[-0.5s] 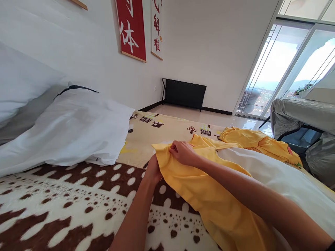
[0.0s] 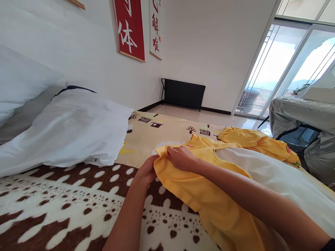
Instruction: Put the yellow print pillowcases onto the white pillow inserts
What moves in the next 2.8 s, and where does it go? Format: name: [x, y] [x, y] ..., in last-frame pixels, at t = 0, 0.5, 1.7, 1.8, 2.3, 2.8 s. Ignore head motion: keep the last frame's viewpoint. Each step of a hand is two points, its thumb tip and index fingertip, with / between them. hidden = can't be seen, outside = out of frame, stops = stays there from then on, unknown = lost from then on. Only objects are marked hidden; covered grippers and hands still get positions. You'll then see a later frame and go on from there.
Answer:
yellow print pillowcase: [215, 195] [208, 189] [206, 181] [206, 181] [209, 186] [206, 185]
right hand: [167, 156]/[170, 156] [182, 145]/[182, 147] [183, 139]/[188, 140] [182, 140]/[187, 141] [186, 141]/[187, 144] [187, 146]/[182, 146]

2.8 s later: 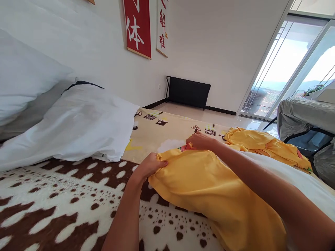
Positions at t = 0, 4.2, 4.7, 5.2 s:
left hand: [170, 165]/[168, 163] [159, 145]/[160, 148] [223, 204]/[217, 199] [226, 192]/[214, 183]

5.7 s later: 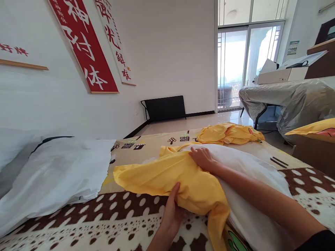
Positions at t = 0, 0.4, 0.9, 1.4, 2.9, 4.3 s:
yellow print pillowcase: [178, 180] [181, 180] [176, 188] [174, 188] [188, 155] [195, 157]
white pillow insert: [246, 187] [246, 187] [246, 187] [246, 187] [247, 154] [244, 151]
left hand: [179, 183]/[182, 184] [171, 174]/[170, 174] [171, 193]/[171, 191] [186, 199]/[186, 200] [137, 142]/[142, 139] [180, 158]/[184, 155]
right hand: [191, 156]/[191, 157] [198, 177]/[198, 175] [200, 176]/[203, 175] [197, 167]/[199, 169] [239, 149]/[237, 150] [197, 140]/[194, 141]

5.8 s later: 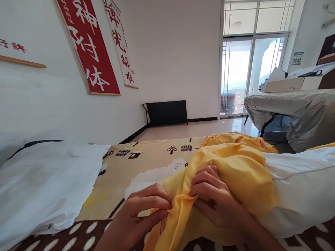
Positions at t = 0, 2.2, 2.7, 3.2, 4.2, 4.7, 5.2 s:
yellow print pillowcase: [222, 181] [214, 195] [209, 199] [217, 188] [225, 184] [225, 184] [217, 180]
white pillow insert: [291, 192] [294, 196] [298, 199] [291, 202] [292, 198] [296, 200] [292, 197]
left hand: [168, 212]/[171, 217] [172, 192]/[171, 195] [159, 191]/[160, 187] [165, 187]/[164, 178] [168, 222]/[161, 241] [154, 208]/[154, 217] [163, 184]/[161, 183]
right hand: [194, 198]/[190, 201] [221, 159]/[219, 157] [227, 161]/[223, 161] [181, 176]/[168, 162] [182, 220]/[169, 221] [182, 206]/[174, 213] [184, 189]/[183, 195]

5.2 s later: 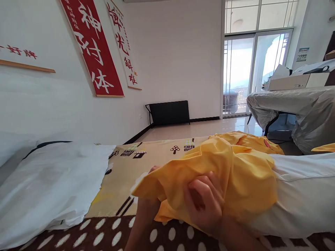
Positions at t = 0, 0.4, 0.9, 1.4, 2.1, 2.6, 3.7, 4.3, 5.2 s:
yellow print pillowcase: [220, 178] [223, 178] [223, 180] [223, 180] [212, 190] [204, 193] [181, 219] [183, 223] [186, 223]
white pillow insert: [296, 194] [293, 192] [296, 194] [296, 194] [299, 198] [296, 202] [260, 243] outside outside
left hand: [168, 181]/[166, 180] [165, 181]/[162, 180] [167, 193]/[173, 192] [161, 180]/[158, 174] [159, 182]/[160, 181] [150, 176]/[153, 177] [146, 182]/[153, 177] [145, 182]/[151, 184] [153, 183]/[157, 186]
right hand: [188, 185]/[188, 191] [178, 184]/[179, 172] [182, 185]/[177, 187] [178, 191]/[175, 198] [204, 166]/[201, 156] [211, 162]/[207, 165] [161, 170]/[151, 171] [163, 179]/[157, 183] [161, 184]/[151, 192]

